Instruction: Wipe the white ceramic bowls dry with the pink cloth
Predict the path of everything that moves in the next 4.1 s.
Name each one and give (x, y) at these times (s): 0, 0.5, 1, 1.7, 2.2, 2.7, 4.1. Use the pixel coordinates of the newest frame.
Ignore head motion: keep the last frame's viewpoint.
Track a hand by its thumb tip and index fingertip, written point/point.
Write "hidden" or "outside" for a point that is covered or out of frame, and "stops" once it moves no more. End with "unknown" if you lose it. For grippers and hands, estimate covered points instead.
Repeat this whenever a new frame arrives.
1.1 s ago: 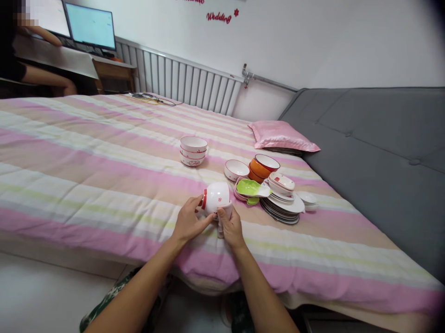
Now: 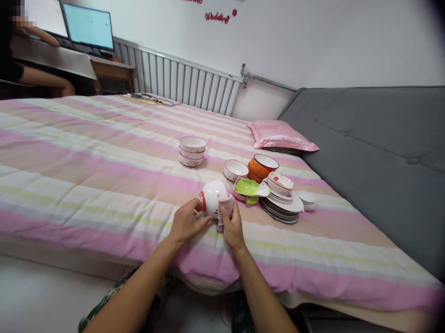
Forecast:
white ceramic bowl with red rim: (214, 198) (221, 206) (218, 204) (216, 200) stops
left hand: (211, 216)/(204, 210) (220, 220)/(208, 216) (217, 215)/(207, 212) (211, 208)/(205, 209) (209, 205)/(204, 211) (211, 218)/(203, 214) (214, 212)/(204, 212)
right hand: (222, 208)/(223, 203) (234, 202)/(234, 194) (230, 204)/(232, 193) (224, 206)/(224, 199) (222, 208)/(221, 203) (221, 207)/(221, 208) (226, 206)/(223, 202)

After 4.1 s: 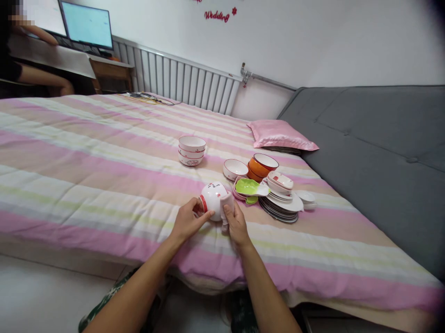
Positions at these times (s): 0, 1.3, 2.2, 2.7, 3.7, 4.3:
left hand: (213, 211)/(204, 211) (206, 217)/(202, 213) (213, 217)/(205, 215) (211, 213)/(204, 212) (209, 218)/(202, 214) (217, 220)/(207, 219)
right hand: (226, 205)/(223, 202) (221, 206)/(220, 207) (230, 201)/(225, 200) (228, 202)/(224, 199) (224, 204)/(221, 201) (233, 199)/(228, 200)

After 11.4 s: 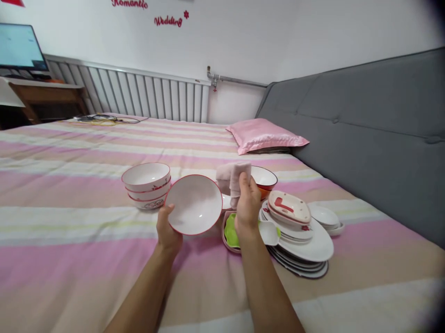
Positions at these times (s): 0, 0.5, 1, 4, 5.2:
white ceramic bowl with red rim: (194, 204) (190, 206) (193, 210) (152, 196) (162, 194)
pink cloth: (232, 179) (207, 198) (207, 199) (195, 232) (183, 234)
left hand: (173, 201)/(180, 193) (171, 204)/(180, 197) (178, 205)/(187, 198) (131, 205)/(139, 198) (141, 198)/(154, 185)
right hand: (245, 171)/(235, 171) (214, 186)/(209, 183) (205, 190)/(210, 172) (211, 190)/(218, 191) (196, 216)/(198, 205)

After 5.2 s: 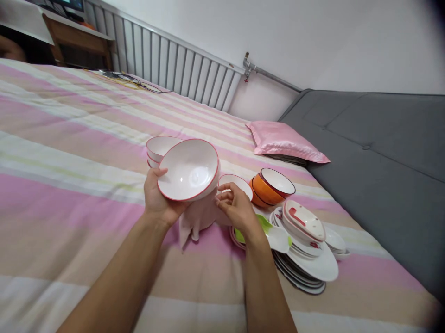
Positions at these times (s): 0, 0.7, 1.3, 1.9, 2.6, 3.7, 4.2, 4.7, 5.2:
white ceramic bowl with red rim: (188, 170) (154, 155) (190, 170) (182, 169) (203, 187) (192, 174) (203, 178) (202, 179) (199, 178)
pink cloth: (200, 215) (203, 203) (209, 218) (221, 198) (207, 204) (202, 197) (214, 196) stops
left hand: (170, 168)/(181, 159) (136, 157)/(146, 145) (171, 163)/(184, 155) (160, 161)/(168, 153) (194, 175)/(194, 182) (178, 169)/(179, 178) (188, 177)/(192, 169) (187, 174)/(192, 171) (183, 174)/(189, 175)
right hand: (215, 201)/(218, 191) (240, 200)/(229, 197) (215, 181)/(210, 193) (260, 173)/(258, 187) (217, 183)/(207, 184) (208, 187)/(211, 211) (208, 192)/(208, 185) unknown

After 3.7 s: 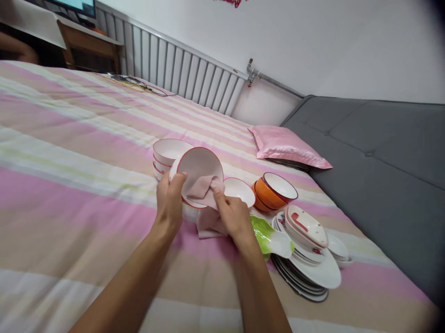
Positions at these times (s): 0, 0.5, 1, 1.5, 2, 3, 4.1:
white ceramic bowl with red rim: (198, 177) (209, 181) (208, 182) (205, 181) (210, 184) stops
pink cloth: (207, 199) (219, 198) (220, 199) (222, 199) (228, 199) (226, 197) (223, 193)
left hand: (186, 171)/(185, 180) (194, 180)/(198, 171) (193, 177)/(198, 173) (190, 176)/(195, 177) (196, 178)/(200, 173) (199, 180)/(203, 171) (200, 182)/(202, 169)
right hand: (213, 189)/(216, 213) (213, 194)/(212, 187) unknown

